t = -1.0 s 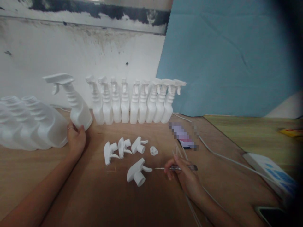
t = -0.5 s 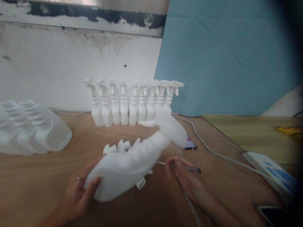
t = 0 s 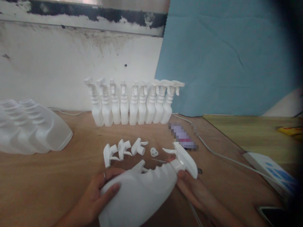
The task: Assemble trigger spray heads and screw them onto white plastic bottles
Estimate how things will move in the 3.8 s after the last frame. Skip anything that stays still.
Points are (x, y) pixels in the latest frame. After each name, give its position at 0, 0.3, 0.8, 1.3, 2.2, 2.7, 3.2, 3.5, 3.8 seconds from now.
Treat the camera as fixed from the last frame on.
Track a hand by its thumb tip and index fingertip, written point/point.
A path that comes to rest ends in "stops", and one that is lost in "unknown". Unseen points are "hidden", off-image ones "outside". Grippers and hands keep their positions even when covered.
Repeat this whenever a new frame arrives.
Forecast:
white plastic bottle: (137, 194) (135, 196) (123, 204) (90, 177) (69, 128) (62, 129) stops
white trigger spray head: (184, 160) (183, 158) (194, 152) (205, 147) (186, 144) (183, 144) (176, 145) (175, 144) (180, 141)
thin metal pick tool: (176, 165) (179, 166) (187, 160) (194, 154) (185, 157) (184, 158) (181, 159) (182, 161) (185, 157)
thin translucent dip tube: hidden hidden hidden (168, 142) (175, 194) (176, 195) (188, 198) stops
left hand: (119, 182)/(124, 174) (119, 179)/(127, 181) (118, 187)/(118, 205) (88, 158)/(93, 157) (72, 142)/(59, 144) (69, 143)/(51, 145) (74, 147)/(58, 153) (109, 170)/(105, 174) (144, 201)/(138, 207)

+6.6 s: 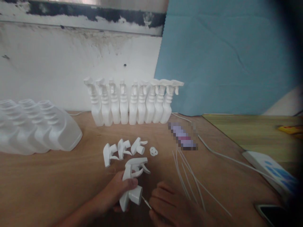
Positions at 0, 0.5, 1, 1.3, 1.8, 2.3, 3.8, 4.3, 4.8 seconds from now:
white trigger spray head: (129, 189) (129, 190) (127, 184) (128, 194) (127, 194) (100, 164) (106, 159) stops
thin metal pick tool: (151, 209) (154, 204) (153, 204) (163, 211) (158, 217) (181, 174) (182, 164) (172, 169) (165, 174)
white plastic bottle: (96, 111) (96, 111) (96, 111) (96, 111) (96, 111) (96, 111) hidden (89, 111) (91, 126)
white trigger spray head: (89, 83) (89, 83) (89, 83) (89, 83) (89, 83) (89, 83) hidden (76, 82) (81, 86)
left hand: (138, 178)/(138, 182) (137, 173)/(135, 182) (134, 170)/(134, 183) (137, 180)/(132, 189) (134, 177)/(133, 190) (103, 154)/(105, 157) unknown
right hand: (152, 208)/(151, 225) (152, 206)/(152, 215) (147, 204)/(142, 207) (158, 211)/(149, 218) (154, 226)/(144, 219) (167, 168)/(161, 163) (170, 154)/(167, 157) (163, 164)/(158, 161) (160, 171)/(153, 159)

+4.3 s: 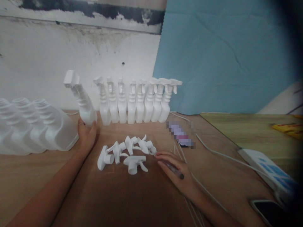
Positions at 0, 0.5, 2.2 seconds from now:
thin metal pick tool: (170, 167) (164, 172) hidden
white plastic bottle: (87, 110) (89, 125) (132, 190)
white trigger spray head: (72, 80) (77, 84) hidden
left hand: (96, 121)/(88, 116) (95, 139)/(88, 133) (111, 185)/(122, 172)
right hand: (161, 163)/(156, 159) (159, 169)/(151, 157) unknown

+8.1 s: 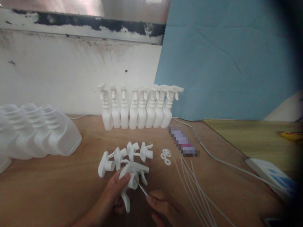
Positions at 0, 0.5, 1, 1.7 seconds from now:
white trigger spray head: (129, 183) (129, 183) (132, 196) (129, 193)
left hand: (132, 171)/(134, 172) (132, 170)/(134, 169) (139, 186)/(141, 187) (134, 175)/(126, 208)

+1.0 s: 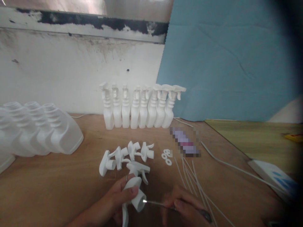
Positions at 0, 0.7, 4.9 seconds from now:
white trigger spray head: (133, 195) (130, 192) (114, 184)
white trigger spray head: (104, 88) (104, 88) (202, 147)
left hand: (140, 186)/(141, 186) (134, 174)/(127, 207) unknown

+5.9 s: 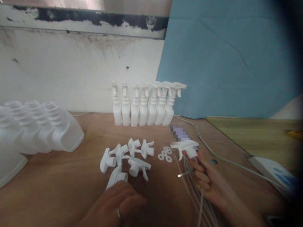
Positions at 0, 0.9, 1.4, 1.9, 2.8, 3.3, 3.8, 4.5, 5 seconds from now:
thin metal pick tool: (196, 169) (178, 173) (165, 175) (185, 203) (165, 218) (166, 219) (179, 213) (153, 208) (164, 214)
white trigger spray head: (187, 148) (163, 170) (143, 189) (135, 185) (136, 196) (133, 198) (134, 196) (135, 191) (137, 198)
left hand: (141, 211)/(153, 212) (143, 200)/(147, 188) (143, 197)/(146, 180) (135, 175)/(138, 174) (143, 184)/(144, 175) (140, 182)/(144, 178) (140, 176)/(141, 181) (139, 177)/(142, 179) (143, 183)/(145, 184)

